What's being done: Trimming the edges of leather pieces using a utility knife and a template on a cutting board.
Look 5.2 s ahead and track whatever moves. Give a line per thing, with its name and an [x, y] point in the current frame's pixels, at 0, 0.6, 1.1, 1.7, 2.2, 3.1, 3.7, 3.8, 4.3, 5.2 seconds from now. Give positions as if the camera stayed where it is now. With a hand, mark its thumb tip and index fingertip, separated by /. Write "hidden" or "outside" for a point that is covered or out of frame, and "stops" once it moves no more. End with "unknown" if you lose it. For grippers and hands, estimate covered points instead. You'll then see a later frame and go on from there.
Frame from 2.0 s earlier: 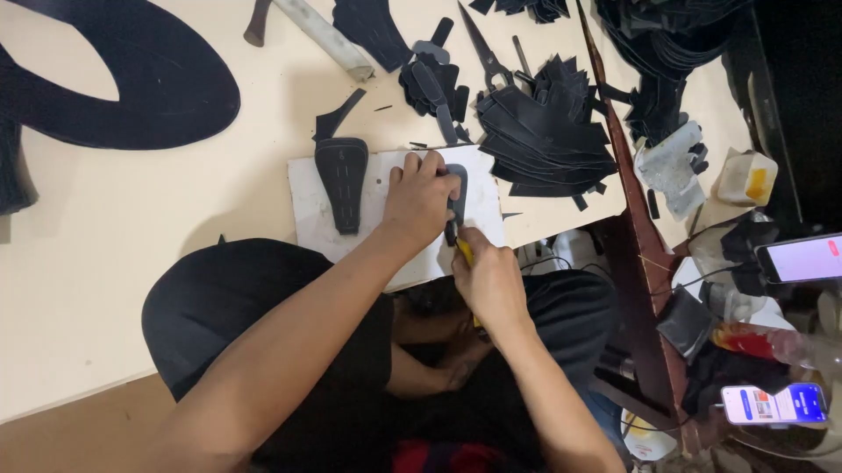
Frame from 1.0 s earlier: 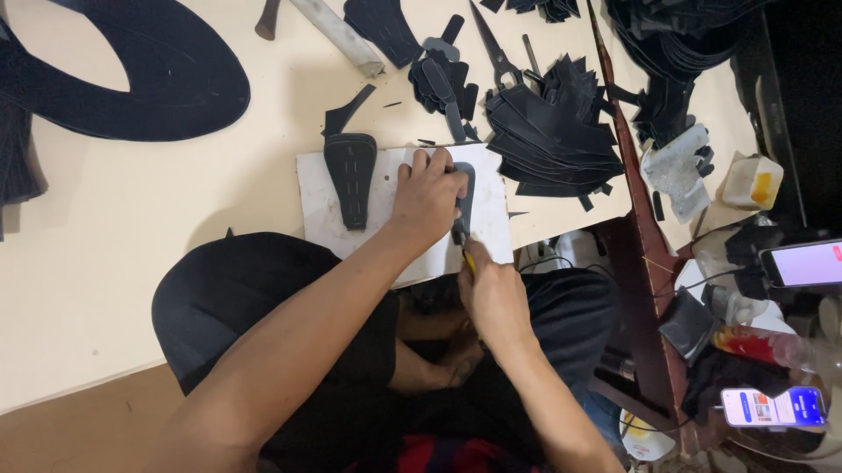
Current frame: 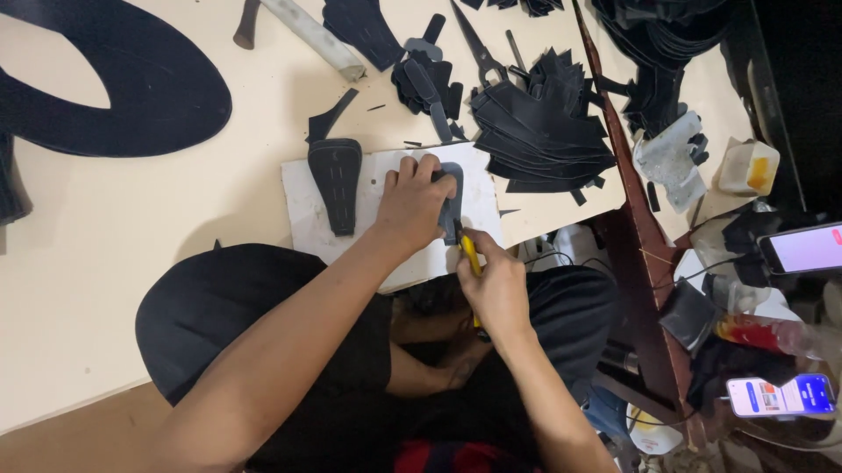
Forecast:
yellow utility knife: [472, 263] [471, 260] [471, 262] [472, 261] [472, 260] [469, 255] [467, 262] [467, 261] [519, 261] [529, 259]
black tapered leather piece: [451, 201] [452, 200] [454, 198] [454, 199] [454, 199] [455, 199] [455, 199] [455, 198] [476, 193] [513, 172]
left hand: [438, 231]/[447, 199] [444, 221]/[445, 198] [450, 211]/[444, 198] [451, 211]/[445, 198] [452, 212]/[444, 199] [450, 209]/[442, 196] [451, 210]/[442, 190] [450, 210]/[442, 177] [483, 211]/[472, 152] [501, 210]/[498, 219]
right hand: [467, 260]/[463, 236] [464, 256]/[462, 233] [463, 259]/[462, 235] [465, 255]/[463, 235] [464, 256]/[464, 234] [467, 259]/[465, 241] [464, 266]/[463, 246] [465, 265]/[464, 245] [495, 227]/[501, 215] [513, 216]/[510, 210]

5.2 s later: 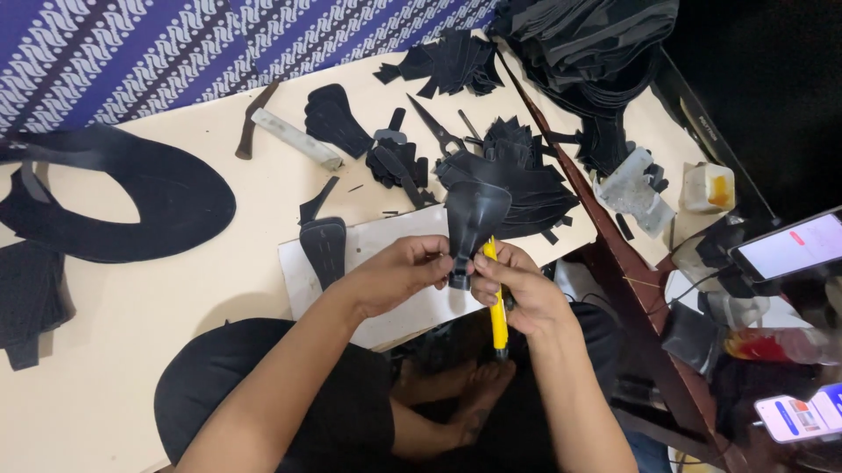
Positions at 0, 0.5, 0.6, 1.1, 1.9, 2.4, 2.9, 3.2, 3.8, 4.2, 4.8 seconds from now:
yellow utility knife: [496, 300] [489, 274] [489, 276] [494, 279] [488, 273] [474, 277] [501, 308] [483, 317] [469, 294] [469, 297] [458, 294]
black tapered leather piece: [472, 226] [448, 221] [447, 210] [458, 232] [455, 240] [408, 231] [337, 123] stops
black tapered leather piece: [324, 248] [324, 248] [324, 248] [324, 248] [324, 248] [324, 248] [324, 248] [333, 258] [447, 268] [442, 266] [428, 267]
left hand: [459, 260]/[461, 268] [452, 249]/[448, 252] [451, 248]/[447, 252] [448, 251]/[447, 248] [445, 247]/[441, 252] [401, 215]/[399, 218] [333, 162]/[314, 148] [324, 265]/[318, 226] [424, 256]/[423, 240] [418, 260]/[430, 229] [411, 256]/[436, 238]
right hand: [474, 264]/[472, 259] [458, 255]/[467, 240] [461, 253]/[466, 239] [462, 264]/[468, 250] [467, 241]/[474, 241] [454, 242]/[444, 237] [486, 280]/[484, 263] [477, 292]/[472, 274] [464, 286]/[472, 253] [459, 292]/[460, 259] [450, 298]/[447, 265]

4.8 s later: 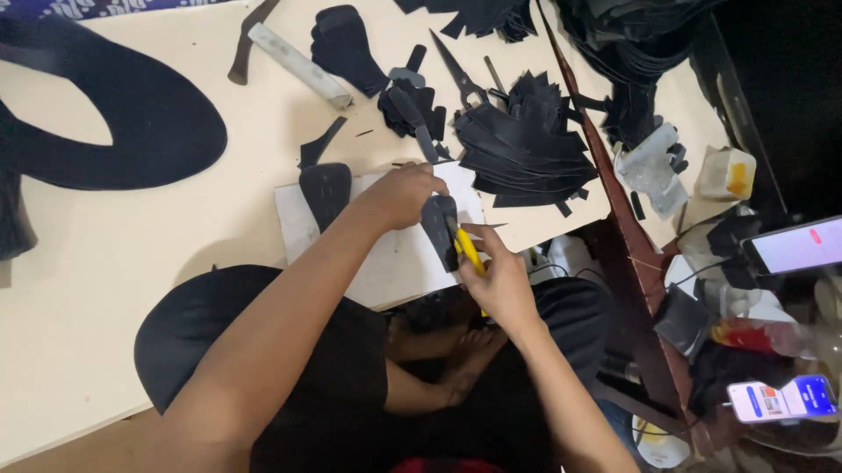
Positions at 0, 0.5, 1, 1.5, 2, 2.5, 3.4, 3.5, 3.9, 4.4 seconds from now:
yellow utility knife: [471, 259] [455, 256] [453, 255] [453, 254] [448, 250] [445, 254] [453, 265] [458, 268] [458, 256] [454, 250]
right hand: [463, 262]/[462, 227] [449, 262]/[447, 230] [450, 261]/[446, 230] [450, 261]/[447, 230] [447, 252]/[443, 226] [444, 263]/[444, 234] [447, 270]/[448, 242] [447, 269]/[449, 237] [453, 259]/[454, 228] [452, 254]/[453, 226]

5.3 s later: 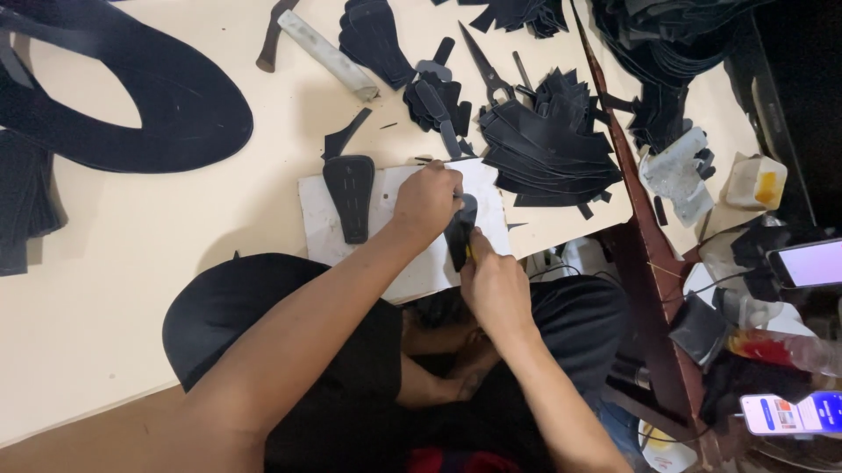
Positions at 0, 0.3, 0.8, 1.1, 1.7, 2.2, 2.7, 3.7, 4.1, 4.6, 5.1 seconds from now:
yellow utility knife: [471, 256] [494, 263] [535, 228] [535, 238] [534, 231] [492, 264] [473, 255] [467, 251] [467, 254] [468, 260] [472, 265]
black tapered leather piece: [460, 226] [466, 225] [501, 215] [503, 222] [486, 221] [458, 213] stops
left hand: [457, 202]/[455, 196] [467, 196]/[461, 192] [494, 204]/[484, 204] [503, 207]/[503, 210] [484, 212]/[480, 203] [443, 210]/[460, 182] [444, 219]/[455, 194] [452, 199]/[450, 194] [451, 200]/[450, 196] [449, 199]/[451, 195] [448, 214]/[452, 194]
right hand: [472, 266]/[476, 235] [484, 256]/[498, 227] [520, 207]/[522, 211] [523, 206]/[518, 217] [504, 208]/[513, 207] [485, 263]/[490, 231] [468, 256]/[468, 230] [464, 254]/[465, 227] [464, 263]/[464, 235] [467, 268]/[467, 239] [470, 264]/[471, 237]

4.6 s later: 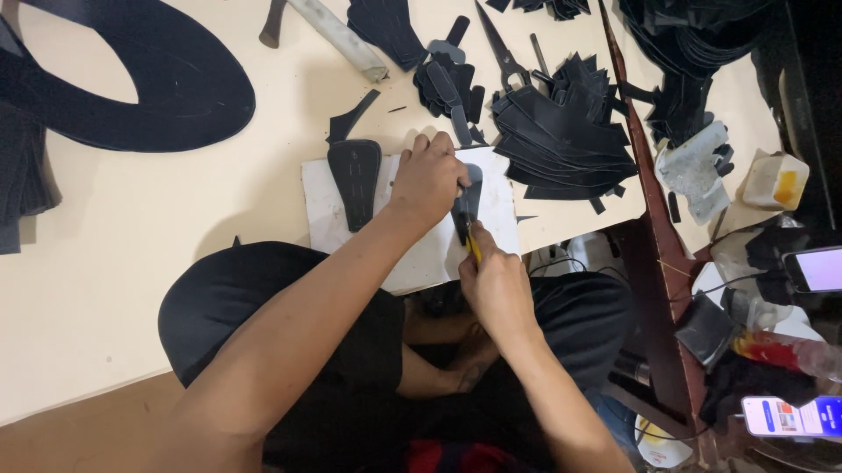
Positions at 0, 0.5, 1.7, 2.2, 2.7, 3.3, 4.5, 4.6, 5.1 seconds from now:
yellow utility knife: [476, 252] [479, 257] [479, 238] [480, 242] [478, 248] [538, 252] [566, 225] [567, 225] [560, 211]
black tapered leather piece: [467, 198] [467, 197] [467, 200] [468, 200] [469, 201] [488, 202] [528, 184] [526, 185] [512, 182]
left hand: [458, 188]/[460, 184] [457, 203]/[462, 183] [470, 192]/[463, 183] [469, 191]/[461, 183] [469, 191]/[461, 184] [498, 191]/[487, 174] [530, 200]/[516, 198] [529, 199]/[516, 201] [505, 190]/[503, 192]
right hand: [475, 261]/[476, 231] [478, 257]/[480, 228] [479, 243]/[481, 212] [480, 254]/[481, 221] [482, 259]/[483, 227] [526, 225]/[531, 216] [534, 204]/[544, 190] [530, 205]/[546, 194] [527, 197]/[548, 182]

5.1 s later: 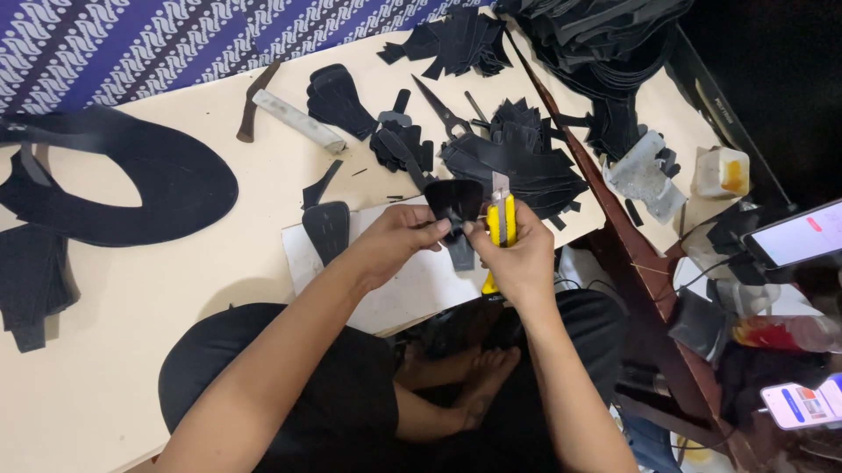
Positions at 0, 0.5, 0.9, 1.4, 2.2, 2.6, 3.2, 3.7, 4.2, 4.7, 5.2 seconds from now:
yellow utility knife: [500, 234] [498, 231] [496, 250] [481, 278] [453, 286] [450, 284] [449, 287] [449, 290] [447, 295] [457, 286] [454, 286]
black tapered leather piece: [457, 217] [455, 210] [452, 206] [424, 231] [433, 232] stops
left hand: [452, 224]/[454, 227] [456, 220]/[452, 210] [453, 218]/[450, 208] [428, 246]/[396, 220] [422, 249]/[433, 233] [425, 247]/[434, 233] [429, 241]/[432, 233] [429, 241]/[433, 233] [427, 243]/[433, 233] [425, 260]/[432, 231] [425, 262]/[433, 232]
right hand: [469, 227]/[485, 211] [472, 226]/[493, 207] [467, 237]/[473, 224] [470, 278]/[477, 248] [448, 291]/[441, 266] [446, 287]/[439, 263] [446, 293]/[441, 267] [447, 299]/[442, 274] [447, 304]/[442, 275] [452, 289]/[448, 261] [449, 290]/[448, 262]

